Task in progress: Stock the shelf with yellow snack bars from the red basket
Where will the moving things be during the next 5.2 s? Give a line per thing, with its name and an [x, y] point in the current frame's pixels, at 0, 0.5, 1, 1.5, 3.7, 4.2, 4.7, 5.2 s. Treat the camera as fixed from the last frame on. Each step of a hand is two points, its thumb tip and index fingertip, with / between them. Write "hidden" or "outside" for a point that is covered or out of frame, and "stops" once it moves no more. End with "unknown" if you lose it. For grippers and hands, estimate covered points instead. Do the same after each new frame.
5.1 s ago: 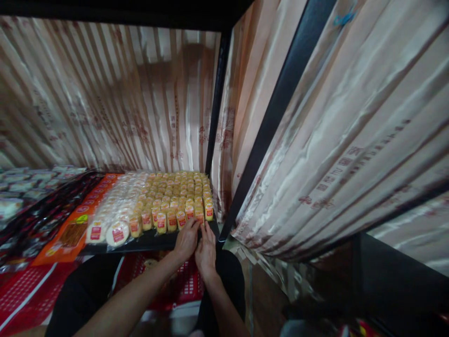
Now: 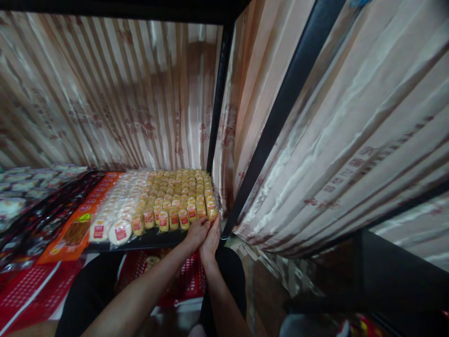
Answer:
yellow snack bar with red label: hidden hidden hidden hidden [173, 264] [177, 265] [185, 252] [193, 224]
left hand: [209, 223]/[213, 223] [206, 227]/[209, 221] [205, 228]/[209, 224] [194, 242]/[199, 245] [171, 272]/[173, 270] [177, 257]/[174, 263] [183, 255]/[183, 250] [191, 223]/[190, 218]
right hand: [211, 228]/[219, 214] [210, 229]/[216, 213] [208, 233]/[215, 217] [197, 251]/[198, 234] [175, 255]/[176, 256] [171, 267]/[175, 261] [186, 255]/[184, 249] [198, 235]/[199, 220]

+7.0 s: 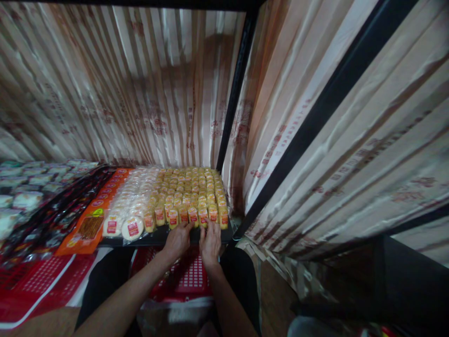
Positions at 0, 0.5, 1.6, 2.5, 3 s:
yellow snack bar with red label: [223, 218] [223, 218] [223, 210] [218, 207] [220, 206]
left hand: [186, 233]/[194, 224] [191, 235]/[199, 228] [199, 232]/[204, 222] [202, 227]/[205, 223] [201, 231]/[208, 224]
right hand: [205, 227]/[204, 220] [207, 229]/[205, 220] [220, 213]/[229, 205] [214, 207]/[222, 198] [220, 208]/[226, 199]

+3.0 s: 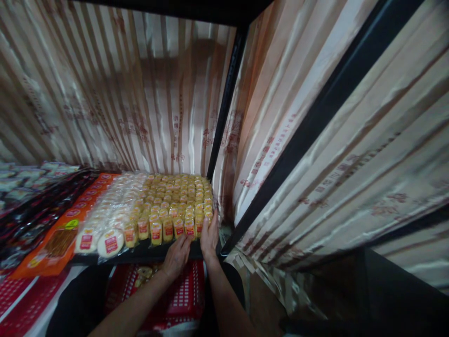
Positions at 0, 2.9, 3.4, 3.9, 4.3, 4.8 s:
yellow snack bar with red label: [208, 216] [208, 227] stops
yellow snack bar with red label: hidden [151, 285] [151, 283] [142, 278] [138, 263] [141, 237]
left hand: [187, 245]/[194, 237] [150, 286]/[153, 284] [155, 293]/[152, 279] [144, 287]/[145, 275] [137, 268]/[136, 257] [135, 245]/[134, 233]

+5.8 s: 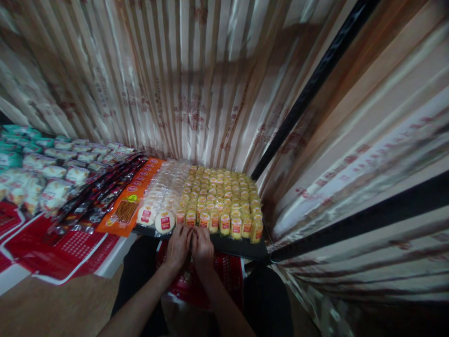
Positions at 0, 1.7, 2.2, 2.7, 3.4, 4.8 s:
yellow snack bar with red label: hidden hidden hidden [188, 272] [197, 272] [214, 234]

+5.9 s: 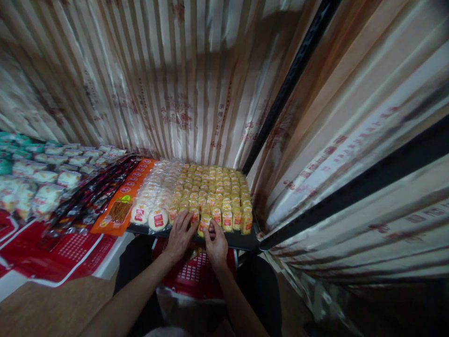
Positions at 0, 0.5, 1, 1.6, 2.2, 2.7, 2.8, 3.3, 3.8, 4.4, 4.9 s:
yellow snack bar with red label: [204, 226] [201, 224] [201, 223] [201, 222] [209, 227] [214, 228] [216, 229] [216, 227] [224, 235] [220, 227] [231, 231]
left hand: [192, 230]/[199, 221] [187, 228]/[197, 217] [177, 228]/[178, 215] [180, 225]/[178, 212] [195, 233]/[198, 221] [204, 233]/[210, 223] [206, 232]/[212, 223] [204, 231]/[209, 222] [215, 232]/[221, 222] [213, 225]/[216, 219] [214, 224]/[218, 216]
right hand: [207, 228]/[209, 220] [203, 226]/[206, 218] [203, 226]/[206, 219] [203, 225]/[206, 218] [212, 230]/[215, 222] [217, 233]/[221, 223] [218, 233]/[222, 224] [219, 231]/[223, 223] [226, 239]/[230, 231] [224, 231]/[227, 222] [234, 236]/[236, 228]

